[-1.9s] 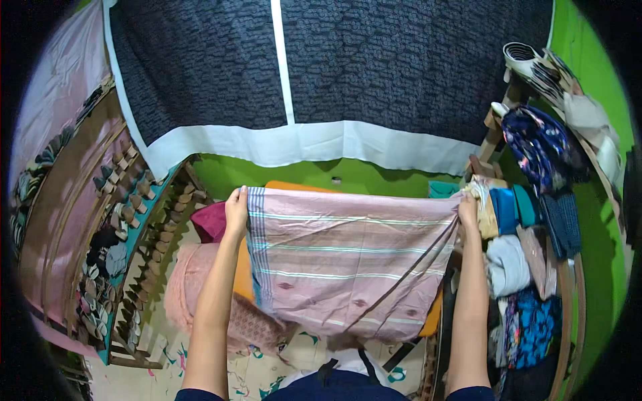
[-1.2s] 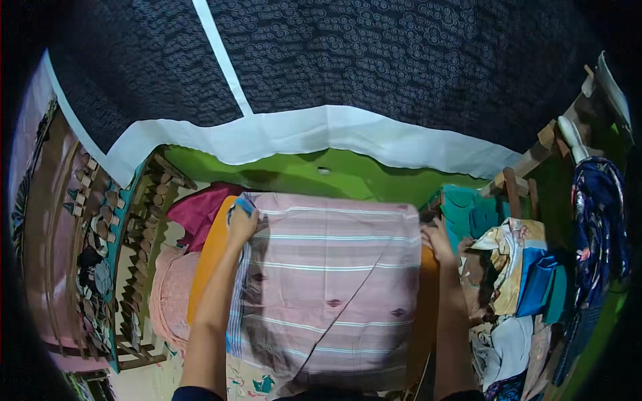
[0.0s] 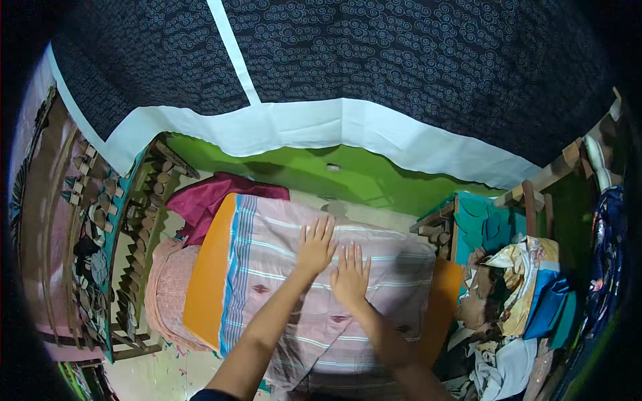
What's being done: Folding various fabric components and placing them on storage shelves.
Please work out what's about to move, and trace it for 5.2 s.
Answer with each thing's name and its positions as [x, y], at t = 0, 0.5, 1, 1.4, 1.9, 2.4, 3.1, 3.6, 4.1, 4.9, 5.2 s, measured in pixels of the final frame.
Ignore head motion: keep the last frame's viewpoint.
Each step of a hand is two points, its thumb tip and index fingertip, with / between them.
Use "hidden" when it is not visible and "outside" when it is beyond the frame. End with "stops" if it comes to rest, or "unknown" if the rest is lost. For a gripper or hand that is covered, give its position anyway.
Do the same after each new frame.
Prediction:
pink striped cloth with blue border: [329, 296] [330, 302] [327, 302] [333, 284] [316, 363] [319, 350] [320, 352] [332, 309] [329, 306] [329, 318] [322, 333]
left hand: [335, 243]/[331, 223] [320, 255]/[320, 232] [300, 220]/[303, 211] [282, 153]/[285, 138] [251, 334]/[251, 330] [271, 374]/[277, 366] [274, 303]/[269, 294] [272, 233]/[265, 225] [296, 289]/[292, 268] [282, 247]/[281, 241] [258, 252]/[257, 246]
right hand: [335, 270]/[343, 249] [348, 240]/[339, 221] [387, 237]/[383, 233] [446, 177]/[447, 168] [411, 353]/[410, 348] [367, 391]/[371, 379] [393, 319]/[399, 314] [409, 243]/[417, 243] [384, 279]/[392, 261] [406, 261]/[402, 253] [427, 279]/[423, 265]

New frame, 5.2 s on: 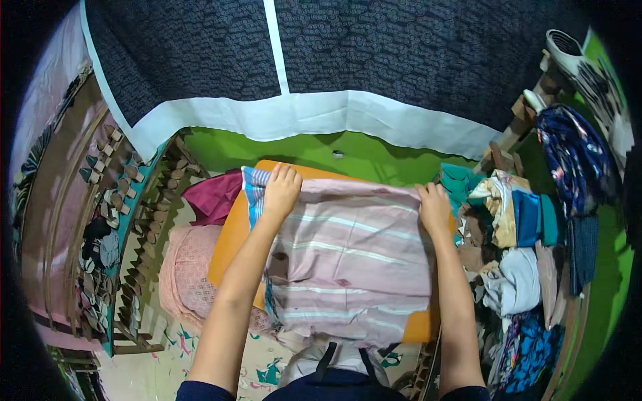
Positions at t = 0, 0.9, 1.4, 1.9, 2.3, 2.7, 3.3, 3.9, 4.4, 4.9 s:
pink striped cloth with blue border: [349, 253] [332, 296] [337, 297] [344, 275] [343, 252] [346, 255] [349, 265] [344, 259] [345, 259] [334, 253]
left hand: [298, 183]/[297, 179] [297, 324]/[296, 313] [312, 281]/[311, 269] [310, 247]/[298, 243] [334, 252]/[326, 233] [355, 327]/[359, 303] [335, 335]/[342, 323] [310, 272]/[306, 267] [340, 289]/[338, 270] [324, 281]/[327, 262]
right hand: [424, 198]/[419, 187] [386, 334]/[385, 315] [415, 285]/[435, 272] [414, 209]/[416, 207] [359, 223]/[364, 204] [389, 278]/[374, 273] [421, 305]/[405, 300] [401, 233]/[403, 225] [369, 257]/[369, 239] [369, 225]/[363, 223]

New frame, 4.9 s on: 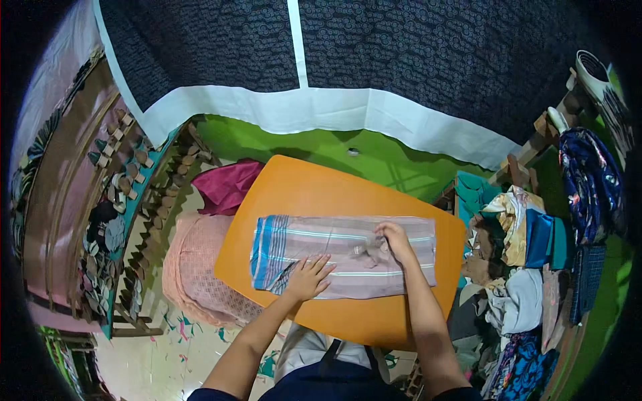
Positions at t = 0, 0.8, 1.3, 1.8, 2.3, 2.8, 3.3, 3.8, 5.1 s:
pink striped cloth with blue border: [343, 256] [343, 256] [356, 251] [358, 250] [349, 264] [357, 250] [356, 250] [362, 255] [354, 254]
left hand: [330, 283]/[335, 264] [301, 233]/[304, 216] [300, 266]/[306, 253] [296, 266]/[316, 268] [301, 289]/[306, 287] [333, 219]/[325, 214] [326, 218]/[322, 217] [321, 247]/[314, 246] [342, 238]/[340, 218]
right hand: [381, 231]/[375, 228] [328, 266]/[343, 250] [360, 273]/[357, 255] [348, 320]/[332, 302] [363, 317]/[356, 315] [394, 248]/[388, 246] [404, 234]/[414, 231] [330, 222]/[336, 214] [377, 244]/[381, 230]

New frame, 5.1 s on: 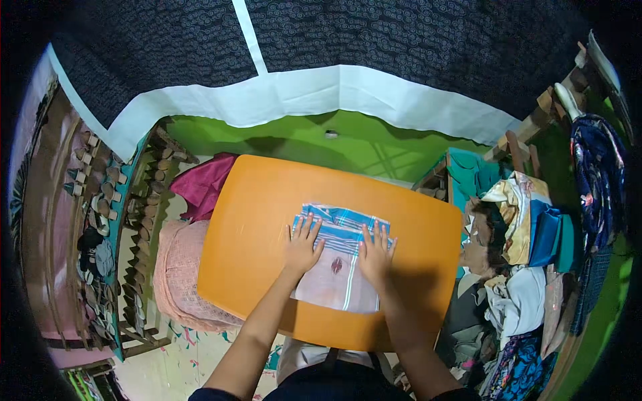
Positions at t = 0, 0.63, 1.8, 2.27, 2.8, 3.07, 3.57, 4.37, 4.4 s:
pink striped cloth with blue border: [339, 258] [338, 258] [395, 276] [564, 343] [596, 309] [592, 307] [583, 296] [590, 327] [590, 327]
left hand: [324, 241]/[320, 219] [323, 276]/[314, 256] [364, 236]/[362, 235] [582, 268]/[588, 243] [620, 250]/[621, 240] [614, 256]/[622, 240] [595, 271]/[595, 256] [279, 286]/[273, 272] [262, 292]/[256, 279]
right hand: [363, 244]/[366, 227] [346, 282]/[353, 262] [425, 294]/[438, 283] [554, 377]/[572, 370] unknown

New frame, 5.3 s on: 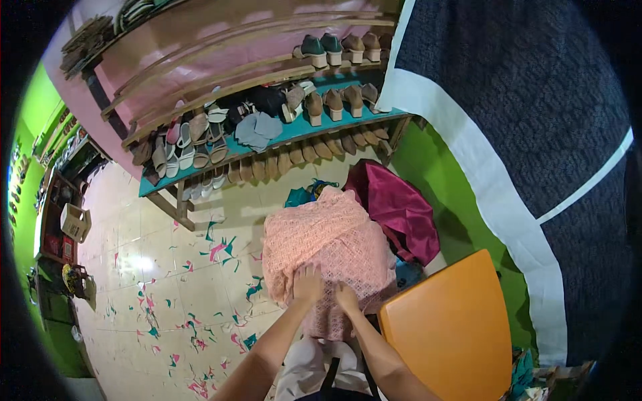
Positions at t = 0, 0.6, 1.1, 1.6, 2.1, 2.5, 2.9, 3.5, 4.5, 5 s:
peach lace garment with tulle: [326, 256] [327, 256] [325, 254] [331, 254] [325, 262] [321, 265] [331, 263] [319, 270] [325, 273] [313, 288]
left hand: [325, 282]/[319, 266] [313, 252]/[310, 246] [331, 276]/[330, 267] [293, 243]/[283, 215] [278, 237]/[275, 222] [274, 235]/[268, 214] [283, 246]/[278, 227] [288, 245]/[268, 219] [302, 265]/[306, 249] [287, 283]/[287, 222]
right hand: [335, 285]/[336, 286] [331, 261]/[326, 260] [338, 245]/[335, 246] [292, 230]/[292, 213] [345, 253]/[342, 234] [376, 239]/[384, 223] [358, 259]/[361, 262] [362, 216]/[361, 216] [348, 268]/[347, 253] [320, 280]/[315, 266]

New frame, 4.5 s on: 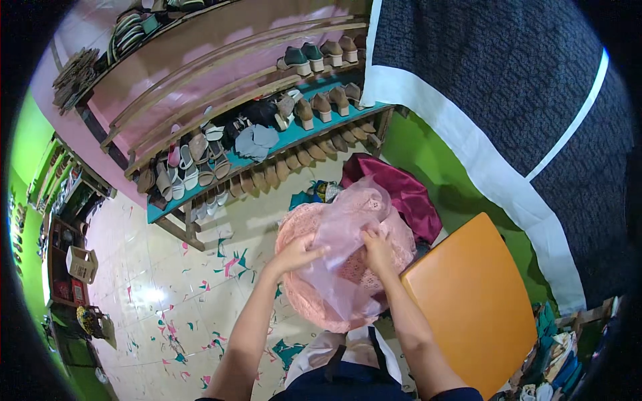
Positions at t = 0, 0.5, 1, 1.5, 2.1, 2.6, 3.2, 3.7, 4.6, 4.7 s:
peach lace garment with tulle: [343, 258] [340, 271] [343, 284] [354, 322] [380, 381] [441, 371] [508, 349] [496, 342] [480, 361] [468, 360]
left hand: [325, 249]/[324, 235] [318, 263]/[307, 210] [352, 362]/[369, 351] [353, 382]/[352, 354] [341, 375]/[351, 353] [415, 388]/[420, 382] [503, 373]/[514, 348] [486, 371]/[490, 353] [450, 390]/[468, 394] [438, 394]/[457, 397]
right hand: [363, 247]/[359, 234] [346, 253]/[341, 241] [394, 269]/[384, 271] [379, 326]/[374, 324] outside [507, 377]/[505, 369] [577, 303]/[581, 297] [532, 334]/[531, 333] [501, 360]/[521, 335] [492, 356]/[507, 337]

